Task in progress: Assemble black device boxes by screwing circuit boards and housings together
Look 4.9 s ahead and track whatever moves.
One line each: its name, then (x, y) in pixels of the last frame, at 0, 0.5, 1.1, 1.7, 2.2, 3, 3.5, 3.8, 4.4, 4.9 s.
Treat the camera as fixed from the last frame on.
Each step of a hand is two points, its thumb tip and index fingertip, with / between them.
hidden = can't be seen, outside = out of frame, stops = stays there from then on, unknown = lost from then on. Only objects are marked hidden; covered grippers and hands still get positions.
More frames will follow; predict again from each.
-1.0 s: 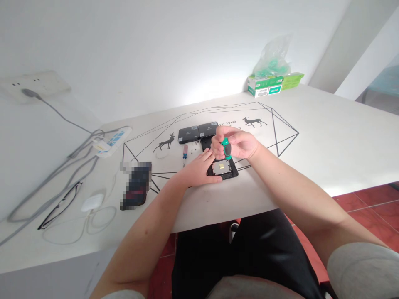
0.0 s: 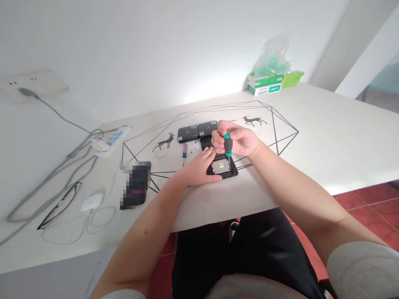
green and black screwdriver: (228, 145) (229, 132) (229, 125) (250, 121) hidden hidden (258, 131) stops
silver metal plate with yellow pad: (221, 167) (221, 167) (221, 167) (221, 167) (221, 167) (221, 167) (219, 166) (218, 167) (241, 154) (242, 163)
left hand: (222, 178)/(217, 148) (222, 179)/(218, 152) (223, 159)/(224, 164) (189, 150)/(194, 150) (191, 151)/(195, 151) (217, 168)/(214, 148) (218, 175)/(216, 156) (216, 164)/(214, 162) (213, 161)/(216, 156) (214, 163)/(216, 158)
right hand: (228, 138)/(227, 132) (227, 118)/(231, 115) (231, 106)/(233, 109) (245, 125)/(247, 123) (255, 130)/(258, 126) (252, 125)/(252, 124) (223, 175)/(223, 166) (224, 172)/(226, 167) (247, 161)/(241, 158) (245, 169)/(241, 161)

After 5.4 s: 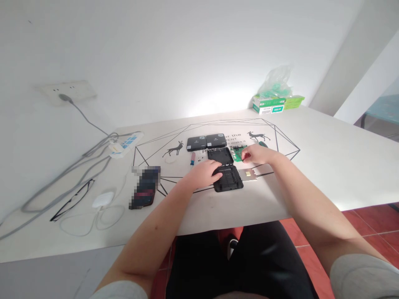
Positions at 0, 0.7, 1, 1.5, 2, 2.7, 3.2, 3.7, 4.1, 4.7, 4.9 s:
green circuit board: (241, 154) (238, 143) (235, 138) (213, 153) (221, 151) (220, 153) (218, 153) (218, 154) stops
left hand: (221, 174)/(223, 168) (218, 163)/(219, 163) (207, 146)/(209, 149) (207, 156)/(209, 147) (207, 152)/(205, 147) (215, 161)/(212, 156) (214, 159)/(211, 157) (216, 160)/(214, 160) (215, 160)/(214, 161) (215, 163)/(215, 159) (215, 165)/(212, 156)
right hand: (247, 162)/(246, 163) (244, 146)/(244, 147) (238, 138)/(242, 141) (217, 159)/(217, 154) (229, 151)/(230, 145) (228, 152)/(229, 153) (223, 156)/(226, 154) (224, 159)/(225, 156) (224, 159)/(226, 157) (224, 162)/(228, 156) (226, 164)/(227, 157)

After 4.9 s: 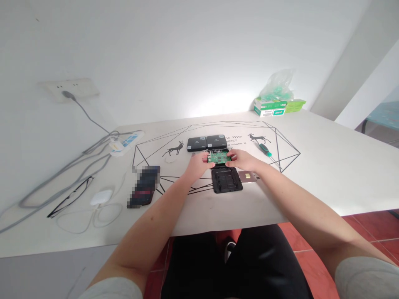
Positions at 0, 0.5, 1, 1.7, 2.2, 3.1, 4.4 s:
silver metal plate with yellow pad: (247, 176) (247, 176) (247, 176) (247, 176) (245, 175) (225, 173) (227, 179)
left hand: (215, 165)/(212, 156) (212, 165)/(213, 159) (212, 165)/(214, 161) (214, 166)/(213, 162) (205, 161)/(205, 163) (221, 190)/(221, 170) (224, 191)/(221, 168)
right hand: (226, 165)/(226, 158) (228, 165)/(226, 160) (228, 165)/(227, 160) (230, 164)/(230, 162) (252, 185)/(251, 171) (229, 181)/(224, 175) (228, 190)/(229, 178)

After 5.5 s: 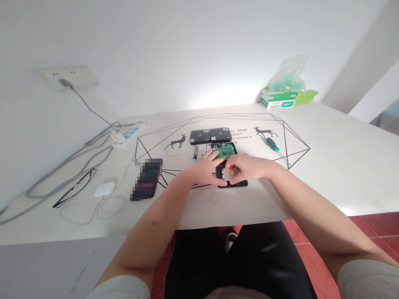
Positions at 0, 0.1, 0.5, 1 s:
left hand: (228, 186)/(224, 160) (228, 186)/(224, 160) (227, 186)/(225, 158) (227, 186)/(222, 178)
right hand: (231, 184)/(233, 176) (231, 182)/(232, 176) (228, 168)/(229, 164) (263, 146)/(269, 147)

